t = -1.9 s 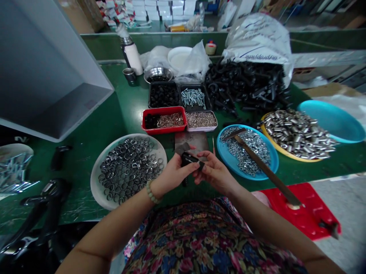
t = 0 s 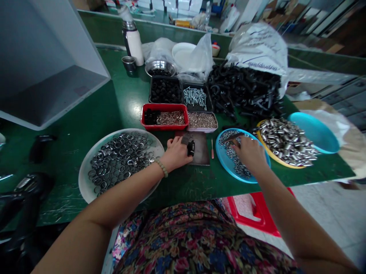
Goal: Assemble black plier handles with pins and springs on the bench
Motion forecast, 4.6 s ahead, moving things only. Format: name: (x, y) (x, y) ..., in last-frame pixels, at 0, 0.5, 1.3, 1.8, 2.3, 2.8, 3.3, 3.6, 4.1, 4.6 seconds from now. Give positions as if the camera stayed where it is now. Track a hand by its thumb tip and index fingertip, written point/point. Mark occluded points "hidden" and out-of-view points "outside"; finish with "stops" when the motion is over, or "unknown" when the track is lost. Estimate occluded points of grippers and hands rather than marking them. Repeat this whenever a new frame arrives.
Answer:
black plier handle: (190, 148) (191, 148) (189, 140) (194, 146) (192, 148) (199, 146) (196, 147) (198, 153) (196, 170) (192, 177)
black plier handle: hidden hidden hidden hidden hidden hidden hidden (257, 99) (223, 170) (227, 177)
wooden-handled hammer: (247, 152) (225, 147) (258, 163) stops
shiny metal sleeve: hidden hidden hidden (259, 128) (207, 143) (202, 139) (197, 135) (197, 133) (199, 146) (202, 149)
screw with black knob: hidden hidden hidden (203, 145) (203, 144) (203, 144) (204, 144) (202, 145) (202, 161) hidden
left hand: (190, 155)/(188, 142) (190, 154)/(189, 139) (196, 135)/(193, 131) (206, 147)/(196, 136) (206, 146)/(195, 134) (212, 153)/(209, 148) (205, 141)/(200, 141) (203, 138)/(197, 143) (206, 151)/(200, 156) (209, 156)/(198, 162)
right hand: (228, 145)/(231, 138) (210, 146)/(205, 137) (267, 135)/(267, 136) (261, 132)/(261, 126) (214, 143)/(211, 142) (211, 147)/(206, 145) (234, 121)/(232, 118) (258, 102)/(255, 102) (222, 136)/(216, 151) (209, 140)/(211, 155)

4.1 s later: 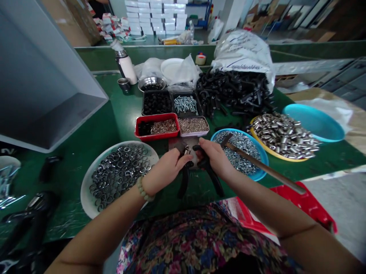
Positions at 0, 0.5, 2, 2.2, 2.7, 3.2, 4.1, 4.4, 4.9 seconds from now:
black plier handle: (185, 174) (183, 181) (174, 158) (174, 158) (179, 157) (180, 158) (179, 158) (181, 149) (179, 156)
black plier handle: (210, 171) (215, 177) (173, 147) (173, 147) (179, 144) (181, 146) (178, 146) (191, 158) (190, 158)
wooden-handled hammer: (254, 161) (254, 161) (254, 161) (254, 161) (254, 161) (256, 165) (231, 150) (234, 151) (240, 153)
screw with black knob: (191, 164) hidden (184, 164) (184, 164) (184, 163) (186, 163) (185, 163) (181, 157) (175, 148)
left hand: (191, 154)/(187, 160) (194, 159)/(187, 166) (162, 119)/(162, 120) (169, 133)/(171, 133) (176, 148)/(177, 147) (180, 154)/(178, 154) (176, 159)/(181, 155) (183, 153)/(181, 158) (188, 119)/(188, 121)
right hand: (201, 138)/(201, 153) (190, 143)/(196, 157) (177, 124)/(175, 124) (190, 143)/(187, 143) (190, 150)/(190, 150) (229, 149)/(229, 145) (220, 145)/(219, 139) (206, 130)/(206, 128) (195, 126)/(194, 126)

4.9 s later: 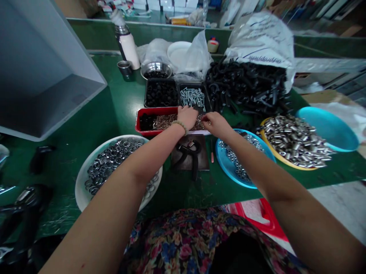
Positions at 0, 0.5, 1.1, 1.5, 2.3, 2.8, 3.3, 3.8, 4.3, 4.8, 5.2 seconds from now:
wooden-handled hammer: (251, 159) (257, 161) (257, 161) (257, 161) (257, 161) (257, 161) (253, 152) (224, 150) (220, 145) (209, 155) (233, 152)
left hand: (196, 115)/(195, 117) (195, 123)/(195, 124) (190, 150)/(186, 150) (189, 152)/(187, 153) (188, 161)/(187, 159) (188, 161)/(188, 157) (188, 161)/(189, 157) (188, 161)/(188, 158) (188, 161)/(187, 161) (193, 119)/(191, 120) (197, 114)/(197, 115)
right hand: (204, 125)/(202, 124) (196, 140)/(194, 140) (196, 142)/(195, 142) (198, 141)/(197, 142) (195, 141)/(195, 142) (198, 143)/(195, 144) (233, 145)/(236, 137) (221, 155)/(217, 139) (215, 151)/(210, 135) (213, 163)/(207, 147) (232, 159)/(230, 143)

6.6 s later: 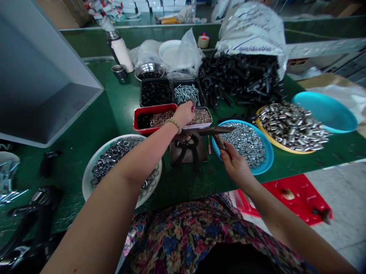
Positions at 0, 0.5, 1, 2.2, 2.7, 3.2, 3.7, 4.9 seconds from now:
black plier handle: (183, 151) (183, 151) (186, 149) (181, 149) (181, 149) (181, 149) (192, 156) (8, 240)
black plier handle: (196, 154) (196, 154) (196, 154) (195, 155) (194, 153) (196, 150) (206, 155) (34, 216)
wooden-handled hammer: (222, 148) (222, 149) (224, 152) (217, 149) (215, 149) (253, 165) stops
left hand: (192, 111)/(193, 110) (191, 131)/(191, 134) (191, 142)/(189, 144) (182, 160)/(181, 151) (168, 148)/(167, 146) (151, 115)/(152, 116) (177, 146)/(176, 144) outside
right hand: (222, 152)/(218, 141) (221, 154)/(217, 143) (222, 155)/(218, 144) (214, 156)/(210, 140) (220, 153)/(218, 140) (199, 153)/(206, 154) (207, 152)/(207, 159) unknown

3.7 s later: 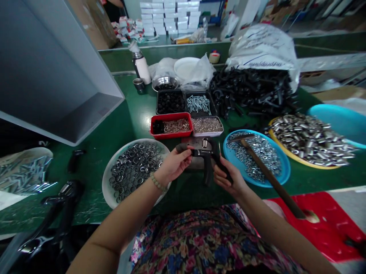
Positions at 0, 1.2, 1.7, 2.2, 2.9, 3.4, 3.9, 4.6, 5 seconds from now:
black plier handle: (205, 162) (42, 223) (43, 219) hidden hidden hidden hidden hidden hidden
black plier handle: (220, 161) (62, 205) (60, 203) hidden hidden hidden hidden hidden hidden
silver screw: hidden hidden hidden hidden hidden (191, 117) (196, 139) (196, 166) (197, 164)
small black knob: hidden hidden hidden hidden (159, 102) (179, 128) (197, 143) (201, 167) (200, 172)
left hand: (192, 151)/(191, 149) (27, 219)/(28, 228) (39, 197)/(29, 204) (167, 107)/(168, 106) (159, 100)/(160, 98) (177, 128)/(177, 125) (198, 148)/(195, 139) (178, 164)/(179, 159) (166, 154)/(166, 156)

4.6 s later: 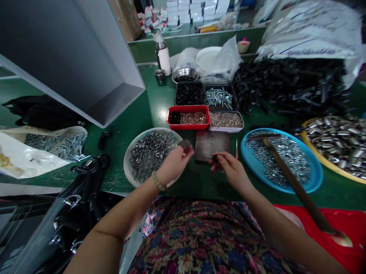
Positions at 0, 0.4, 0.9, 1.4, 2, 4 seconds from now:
black plier handle: (104, 139) (104, 139) (104, 139) (104, 139) (104, 139) (124, 123)
silver screw: (210, 158) (212, 155) (277, 155) (288, 150) (230, 154) (219, 144)
small black knob: (216, 159) (214, 164) (284, 162) (290, 159) hidden (224, 152)
left hand: (193, 154)/(194, 150) (181, 144)/(180, 145) (258, 150)/(258, 150) (264, 157)/(263, 159) (236, 152)/(233, 149) (136, 119)/(131, 111)
right hand: (218, 157)/(213, 158) (217, 167)/(212, 163) (286, 166)/(283, 156) (292, 164)/(292, 157) (240, 168)/(232, 163) (227, 154)/(224, 150)

